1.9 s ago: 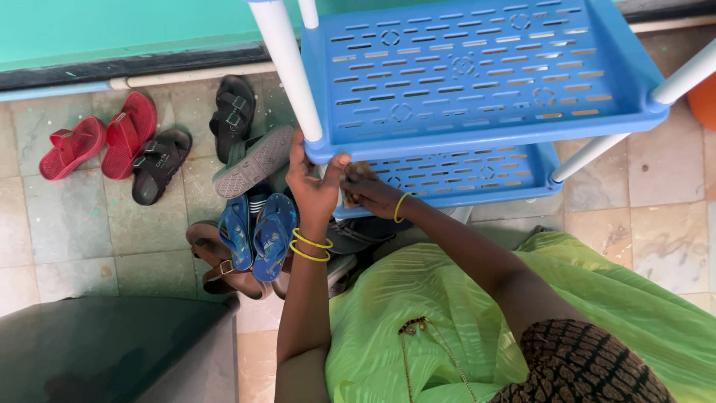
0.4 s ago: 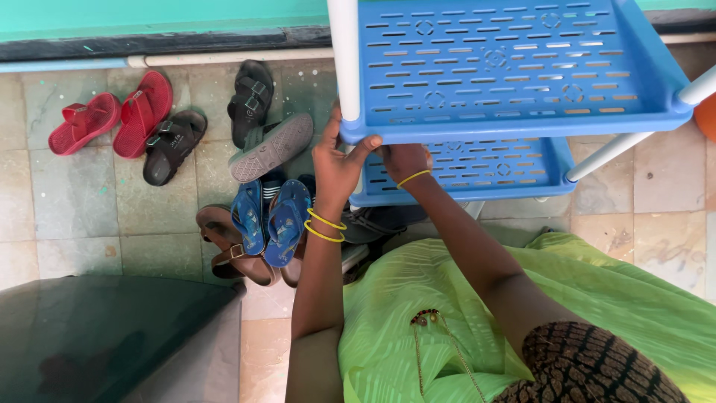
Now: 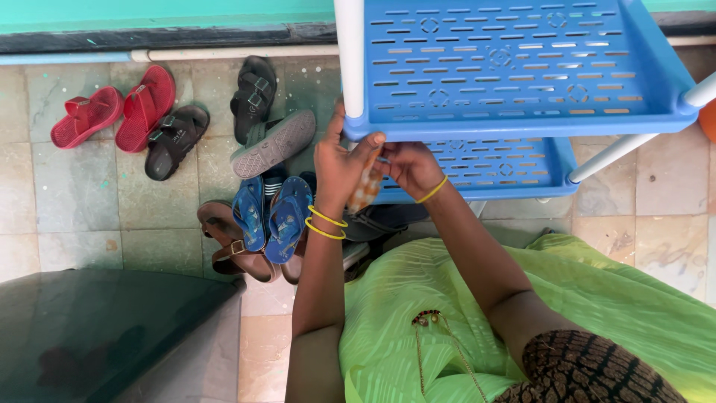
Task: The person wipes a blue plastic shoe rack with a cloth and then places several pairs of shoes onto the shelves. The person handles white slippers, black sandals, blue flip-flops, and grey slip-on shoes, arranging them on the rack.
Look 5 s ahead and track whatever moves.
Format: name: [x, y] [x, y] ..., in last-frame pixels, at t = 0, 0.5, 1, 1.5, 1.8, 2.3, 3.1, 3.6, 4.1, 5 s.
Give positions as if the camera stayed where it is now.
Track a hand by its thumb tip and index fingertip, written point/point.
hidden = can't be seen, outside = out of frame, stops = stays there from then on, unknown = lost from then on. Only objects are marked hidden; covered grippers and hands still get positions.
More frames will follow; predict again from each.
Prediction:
blue plastic shoe rack: [500, 62] [502, 64] [504, 64] [507, 57] [508, 55] [505, 60] [509, 49] stops
orange checkered cloth: [365, 186] [364, 196] [364, 203] [368, 188] [370, 179] [373, 163] [453, 159] [502, 157] [421, 159] [376, 164]
right hand: [389, 157]/[378, 141] [343, 152]/[343, 140] [364, 190]/[362, 162] [359, 127]/[358, 119] [365, 153]/[362, 143] [364, 196]/[367, 159] [477, 106]/[489, 83] [441, 178]/[468, 143] [391, 187]/[399, 144] [369, 168]/[369, 147]

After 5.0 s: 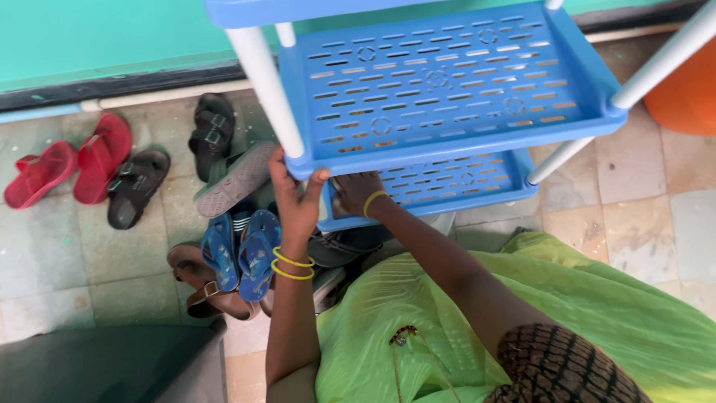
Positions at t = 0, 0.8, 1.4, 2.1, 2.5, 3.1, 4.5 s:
blue plastic shoe rack: [439, 83] [452, 82] [452, 74] [448, 78] [447, 80] [445, 82] [426, 98]
orange checkered cloth: [345, 193] [488, 177] [490, 176] [492, 175] [489, 170] [485, 163] [510, 194]
left hand: [327, 171]/[292, 144] [334, 167]/[293, 138] [332, 165]/[290, 135] [329, 163]/[288, 135] [329, 164]/[287, 134] [325, 163]/[285, 138] [327, 158]/[271, 155]
right hand: [338, 197]/[336, 177] [483, 182]/[502, 168] [462, 99]/[486, 67] [472, 182]/[504, 156] [467, 128]/[485, 96] [472, 143]/[484, 128] [528, 192]/[525, 181]

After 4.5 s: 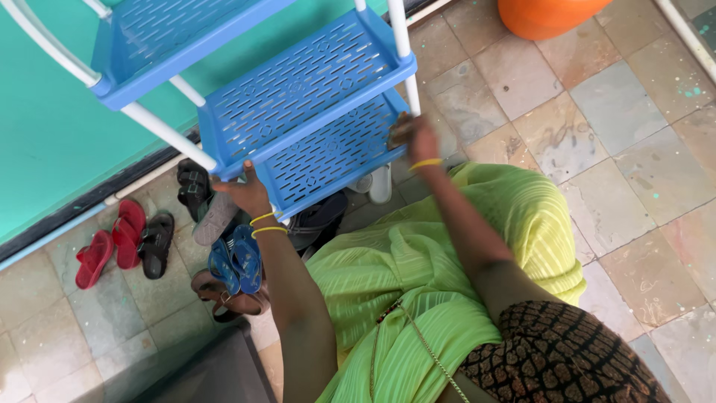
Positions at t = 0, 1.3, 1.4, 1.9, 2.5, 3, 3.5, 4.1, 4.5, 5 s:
blue plastic shoe rack: [300, 92] [308, 93] [309, 93] [309, 90] [304, 91] [302, 87] [324, 91] [292, 80] [303, 84] [288, 81]
orange checkered cloth: [401, 132] [410, 153] [408, 153] [395, 151] [379, 153] [378, 153] [370, 153] [355, 124] [349, 134] [370, 127]
left hand: [247, 160]/[212, 174] [389, 109]/[386, 83] [386, 111]/[385, 87] [380, 105]/[387, 81] [234, 156]/[196, 155] [206, 155]/[203, 155] [211, 131]/[207, 132] [212, 146]/[201, 144] [207, 142]/[196, 138] [205, 148]/[189, 149]
right hand: [412, 124]/[406, 118] [451, 129]/[447, 130] [450, 131]/[450, 133] [418, 148]/[415, 147] [409, 136]/[409, 138] [410, 136]/[411, 141] [395, 144]/[397, 143] [379, 110]/[379, 107] [367, 117]/[366, 119] [411, 113]/[401, 121]

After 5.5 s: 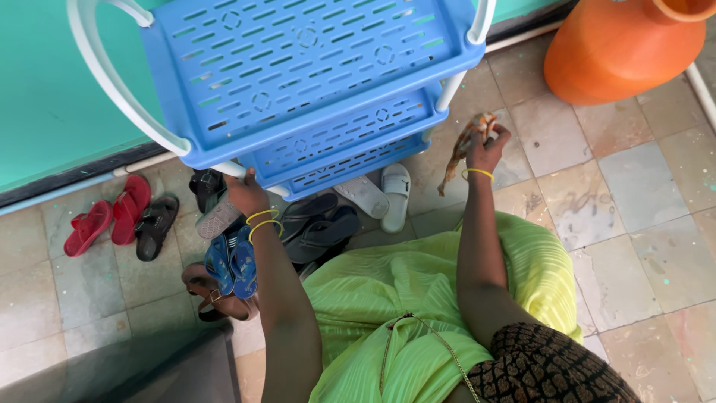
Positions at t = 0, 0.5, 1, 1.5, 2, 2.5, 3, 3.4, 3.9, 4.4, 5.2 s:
blue plastic shoe rack: [333, 112] [345, 113] [354, 117] [351, 117] [353, 111] [363, 122] [348, 120] [346, 122] [339, 124] stops
orange checkered cloth: [468, 143] [425, 147] [428, 147] [387, 162] [300, 206] [290, 214] [330, 201] [361, 190] hidden hidden [425, 160]
left hand: [251, 169]/[235, 165] [265, 171]/[253, 166] [249, 167]/[239, 167] [248, 163]/[239, 163] [241, 151]/[192, 142] [290, 158]/[285, 148] [329, 191]/[310, 165] [330, 195]/[308, 174] stops
right hand: [477, 130]/[494, 126] [449, 117]/[453, 114] [428, 130]/[433, 123] [369, 168]/[370, 157] [314, 200]/[311, 185] [298, 198]/[297, 182] [304, 193]/[301, 179] [366, 177]/[361, 164] [407, 166]/[403, 148] [361, 163]/[361, 149] [439, 144]/[445, 135]

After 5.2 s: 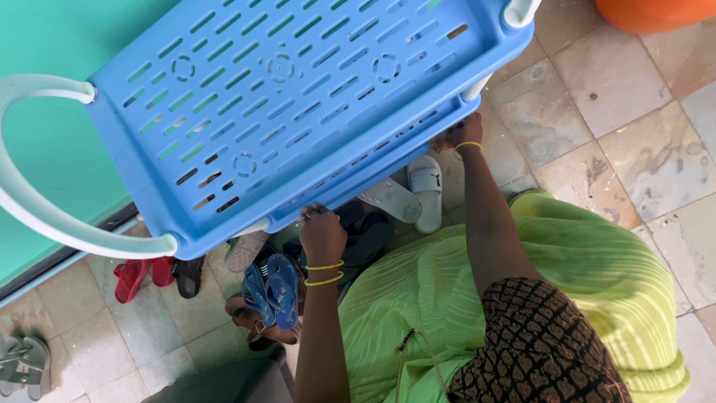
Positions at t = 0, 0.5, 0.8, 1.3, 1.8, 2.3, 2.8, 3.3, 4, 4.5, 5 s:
blue plastic shoe rack: [327, 134] [326, 134] [330, 134] [328, 131] [329, 130] [331, 127] [342, 143] [341, 149] [332, 238] stops
orange checkered cloth: [443, 140] [433, 148] [428, 152] [418, 160] [416, 158] [360, 196] [396, 174] [443, 147] [448, 118] [378, 233] [393, 205]
left hand: [335, 217]/[312, 203] [336, 218]/[312, 204] [339, 217]/[314, 204] [340, 218]/[322, 214] [340, 217]/[315, 204] [341, 217]/[317, 199] [343, 213]/[319, 193] [345, 214]/[324, 197] [344, 235]/[305, 214] [355, 247]/[321, 225] [377, 224]/[353, 198]
right hand: [456, 117]/[462, 104] [413, 133]/[410, 116] [411, 119]/[413, 102] [410, 130]/[412, 112] [408, 128]/[416, 105] [360, 203]/[358, 184] [436, 132]/[444, 111] [440, 106]/[447, 96] [483, 90]/[478, 92] [383, 223]/[382, 206] [397, 198]/[399, 174]

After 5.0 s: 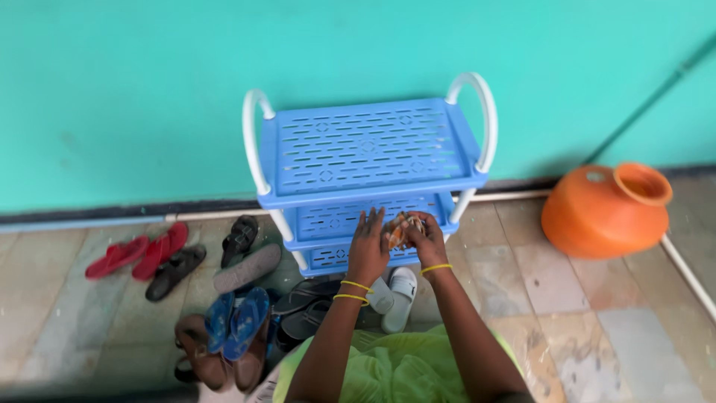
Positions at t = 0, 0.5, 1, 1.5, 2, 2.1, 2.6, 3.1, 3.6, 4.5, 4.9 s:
blue plastic shoe rack: [369, 199] [369, 199] [369, 199] [369, 199] [355, 199] [352, 198] [344, 189] stops
orange checkered cloth: [399, 231] [393, 218] [401, 207] [348, 265] [359, 244] [369, 241] [398, 242] [382, 255] [379, 262] [401, 281] [405, 273]
pair of black flip-flops: [311, 308] [311, 308] [311, 308] [311, 308] [311, 308] [311, 308] [311, 308] [311, 308] [307, 295] [364, 261] [388, 240]
left hand: [386, 235]/[382, 208] [367, 230]/[364, 201] [313, 252]/[312, 222] [280, 289]/[278, 278] [299, 278]/[295, 265] [302, 274]/[298, 264] [308, 276]/[305, 271] [305, 285]/[298, 279] [303, 287]/[303, 291] [359, 258]/[359, 245] [380, 216]/[376, 205]
right hand: [406, 223]/[410, 214] [400, 226]/[407, 206] [408, 203]/[419, 187] [359, 245]/[362, 233] [383, 233]/[384, 224] [393, 229]/[391, 219] [418, 233]/[413, 225] [403, 245]/[394, 238] [399, 252]/[391, 245] [417, 273]/[411, 269] [423, 270]/[416, 266]

